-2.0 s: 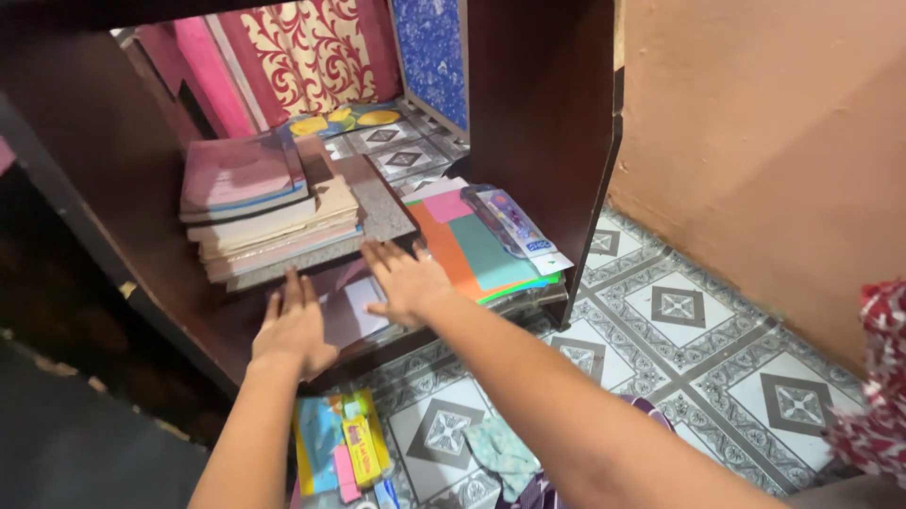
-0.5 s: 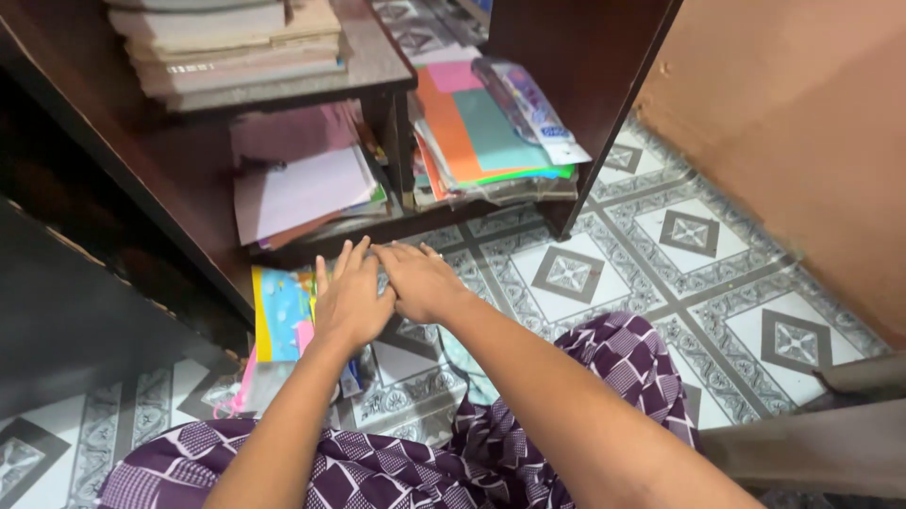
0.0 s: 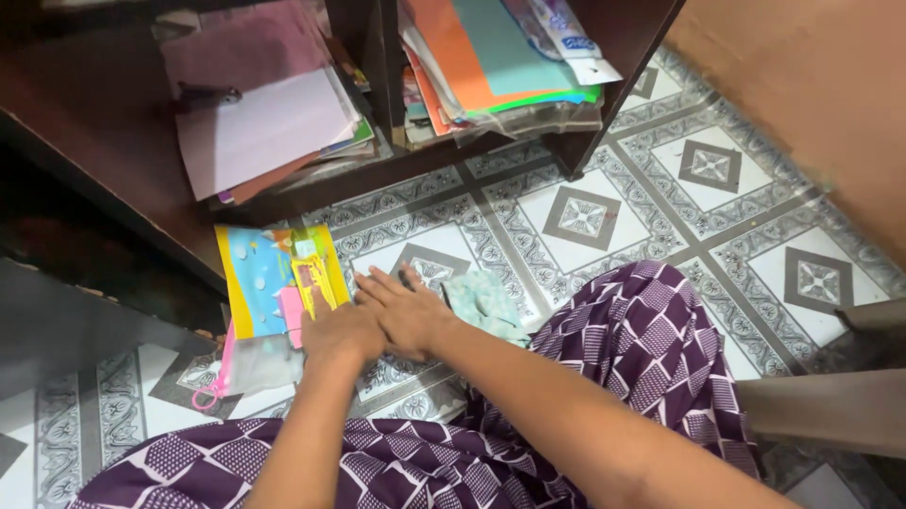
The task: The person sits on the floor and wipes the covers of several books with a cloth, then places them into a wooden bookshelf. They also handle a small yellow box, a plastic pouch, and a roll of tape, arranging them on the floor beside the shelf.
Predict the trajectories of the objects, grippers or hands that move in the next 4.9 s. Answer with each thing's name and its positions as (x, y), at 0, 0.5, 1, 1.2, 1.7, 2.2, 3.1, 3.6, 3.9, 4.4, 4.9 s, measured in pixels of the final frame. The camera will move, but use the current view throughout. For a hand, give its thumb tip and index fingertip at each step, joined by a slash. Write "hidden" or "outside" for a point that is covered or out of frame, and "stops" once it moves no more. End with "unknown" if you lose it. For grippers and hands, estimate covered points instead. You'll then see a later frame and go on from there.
small yellow box: (311, 283) (360, 267) (403, 253) (430, 254) (442, 256) (451, 283) (451, 292) (495, 248) (595, 186) (636, 157) (610, 155)
left hand: (382, 332)/(367, 317) (355, 317)/(299, 252) (386, 298)/(369, 257) (419, 284)/(409, 228) (436, 280)/(408, 218) (430, 277)/(425, 255) (427, 269)/(427, 266) (486, 209)/(482, 201) (589, 162)/(589, 149) (627, 169)/(633, 129) (580, 204)/(568, 169)
right hand: (379, 348)/(359, 292) (391, 342)/(382, 298) (391, 291)/(424, 216) (412, 273)/(417, 225) (426, 255)/(443, 215) (437, 265)/(442, 251) (439, 261)/(440, 253) (500, 197)/(494, 205) (602, 151)/(588, 141) (616, 184)/(647, 128) (589, 173)/(629, 143)

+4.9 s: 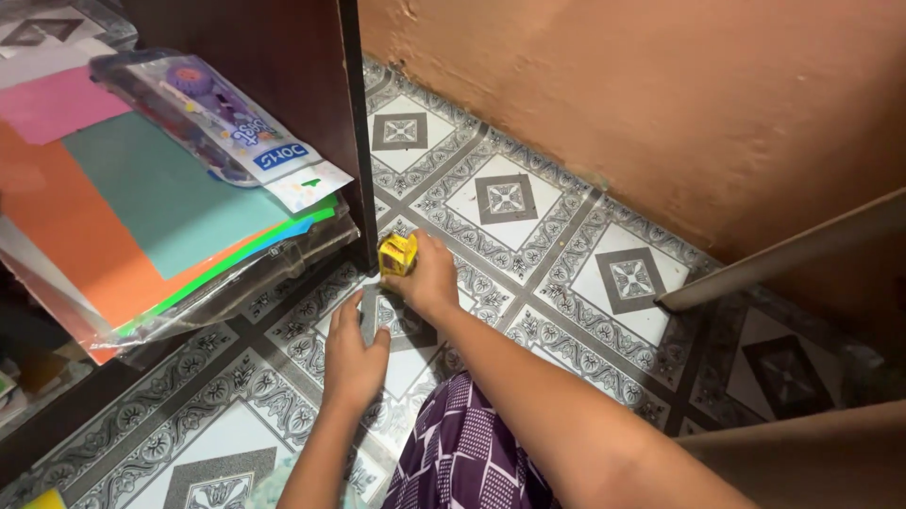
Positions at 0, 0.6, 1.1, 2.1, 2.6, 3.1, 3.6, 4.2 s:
left hand: (384, 329)/(356, 290) (376, 322)/(361, 284) (306, 378)/(285, 336) outside outside outside outside outside
right hand: (385, 282)/(414, 234) (402, 277)/(436, 235) (304, 356)/(284, 304) outside outside outside outside outside

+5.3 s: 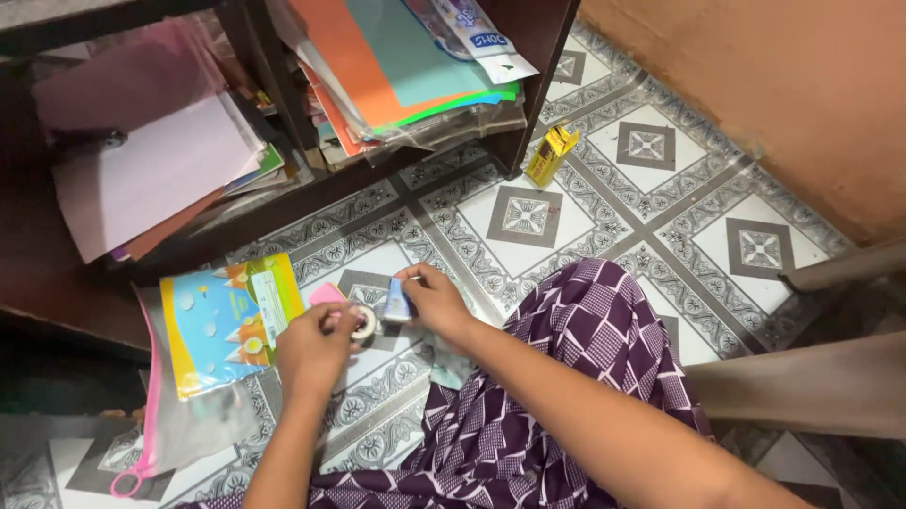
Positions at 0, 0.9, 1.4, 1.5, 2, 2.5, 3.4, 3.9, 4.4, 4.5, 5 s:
pink sticky note pad: (326, 297) (326, 297) (339, 311) (328, 307) (326, 298) (358, 315) (362, 309) hidden hidden hidden hidden
roll of white tape: (358, 322) (372, 285) stops
small blue staple box: (398, 300) (387, 308) (382, 281) (376, 296) (373, 307) (366, 313) (355, 324) hidden hidden hidden hidden
blue and yellow illustrated packet: (234, 321) (234, 321) (234, 321) (234, 321) (234, 321) (234, 321) (245, 318) (329, 309) (355, 302) (358, 297) (359, 295)
clear unicorn pouch with pink zip: (198, 417) (198, 417) (198, 417) (198, 417) (198, 417) (198, 417) (198, 417) (198, 417) (198, 417) (198, 417) (226, 340)
left hand: (361, 312)/(342, 307) (405, 332)/(367, 273) (360, 339)/(319, 275) (352, 338)/(310, 277) (348, 322)/(306, 272) (378, 348)/(350, 284) (251, 346)/(219, 340) (277, 306)/(300, 314) (291, 373)/(250, 346) (286, 375)/(254, 347) (269, 392)/(220, 339)
right hand: (403, 284)/(396, 281) (380, 292)/(382, 285) (373, 309)/(373, 264) (371, 322)/(369, 280) (376, 312)/(385, 302) (380, 308)/(379, 282) (377, 363)/(350, 330) (371, 305)/(366, 285) (388, 295)/(398, 288) stops

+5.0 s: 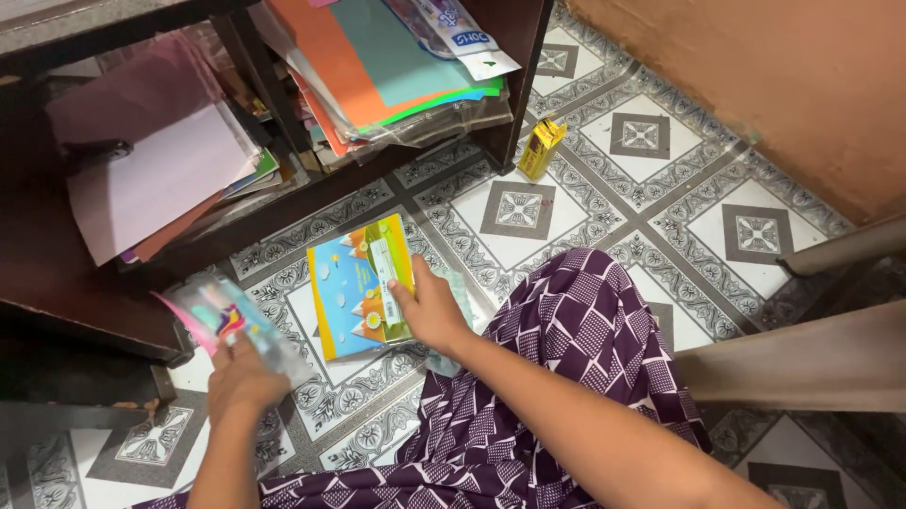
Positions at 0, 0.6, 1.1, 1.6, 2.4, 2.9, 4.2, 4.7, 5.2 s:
pink sticky note pad: hidden hidden hidden hidden hidden hidden (366, 286) (378, 269) (385, 274)
blue and yellow illustrated packet: (361, 286) (367, 275) (367, 267) (382, 280) (375, 272) (263, 288) (347, 247) (366, 243) (383, 263)
clear unicorn pouch with pink zip: (238, 331) (250, 319) (277, 322) (322, 317) (327, 323) (236, 337) (330, 326) (341, 325) (339, 331)
left hand: (281, 381)/(234, 332) (247, 321)/(248, 327) (247, 328)/(244, 296) (306, 303)/(292, 274) (319, 307)/(307, 272) (216, 341)/(182, 324) (318, 316)/(299, 284) (329, 313)/(315, 284) (327, 313)/(312, 282)
right hand: (392, 282)/(404, 277) (397, 275)/(409, 267) (403, 261)/(394, 256) (383, 279)/(379, 259) (372, 286)/(369, 285) (353, 350)/(328, 313) (352, 303)/(360, 274) (382, 285)/(388, 246) (388, 263)/(391, 237)

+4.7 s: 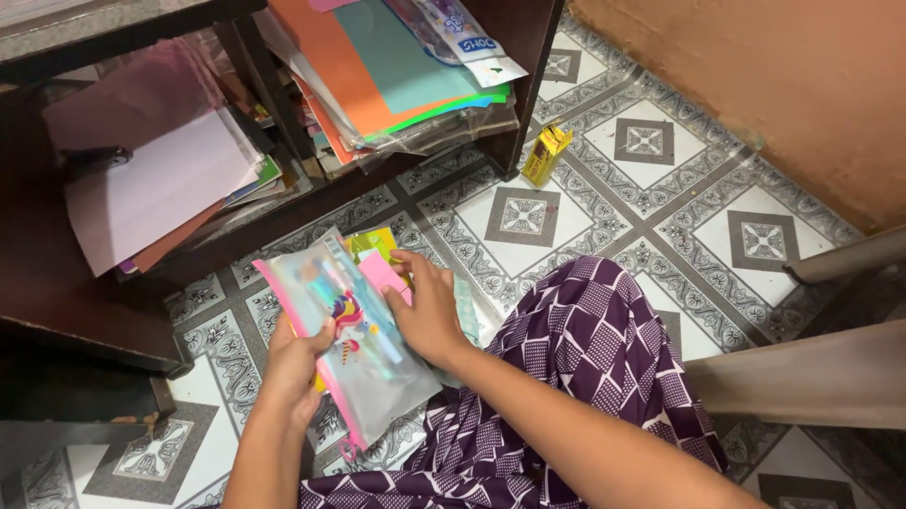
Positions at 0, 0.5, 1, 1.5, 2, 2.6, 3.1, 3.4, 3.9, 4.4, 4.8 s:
pink sticky note pad: (384, 277) (389, 281) (443, 246) (560, 194) (628, 210) (616, 217) (611, 181) stops
blue and yellow illustrated packet: (371, 250) (387, 272) (440, 225) (555, 177) (634, 200) (621, 209) (617, 174) (617, 182) stops
clear unicorn pouch with pink zip: (347, 335) (343, 342) (392, 294) (503, 226) (573, 202) (572, 215) (567, 198) (567, 183) stops
left hand: (334, 323)/(319, 292) (332, 322)/(317, 290) (400, 252)/(378, 239) (533, 198)/(507, 150) (583, 189)/(565, 153) (609, 223)/(586, 201) (595, 232)/(588, 197) (590, 231)/(587, 196) (570, 216)/(583, 189) (566, 211)/(577, 185) (568, 216)/(575, 186)
right hand: (388, 294)/(394, 254) (394, 271)/(396, 244) (454, 239)/(450, 206) (582, 179)/(580, 148) (652, 195)/(663, 172) (635, 206)/(650, 188) (619, 171)/(656, 152) (584, 180)/(624, 161) (586, 175)/(617, 157) stops

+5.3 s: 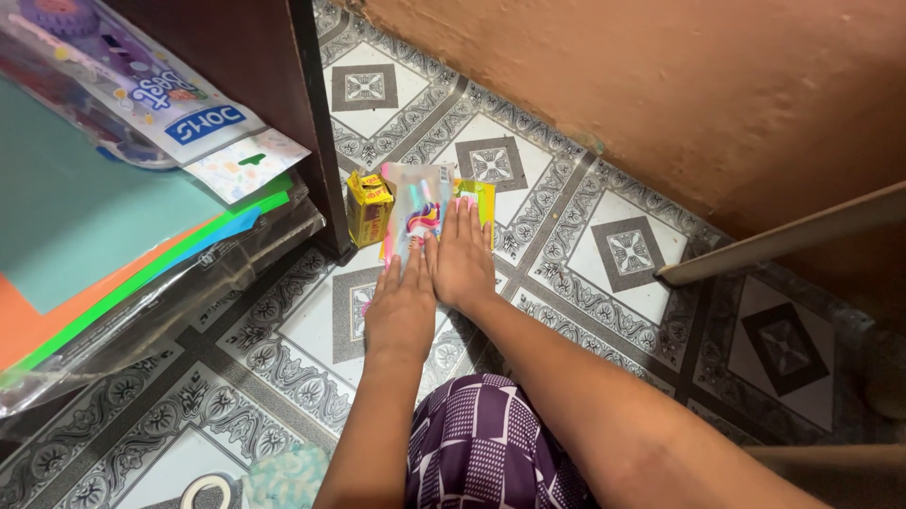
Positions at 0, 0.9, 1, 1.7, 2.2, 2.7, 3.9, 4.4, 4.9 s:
roll of white tape: (207, 495) (207, 495) (207, 495) (207, 495) (207, 495) (207, 495) (207, 495) (214, 468) (242, 370)
small blue staple box: outside outside outside outside outside outside outside outside (206, 405)
left hand: (418, 297)/(418, 253) (381, 339)/(379, 309) (364, 358)/(363, 323) outside/(236, 486) outside outside outside outside (217, 500)/(134, 434)
right hand: (427, 235)/(456, 200) (424, 277)/(438, 220) (414, 291)/(423, 226) outside/(236, 441) outside outside outside outside (199, 442)/(209, 405)

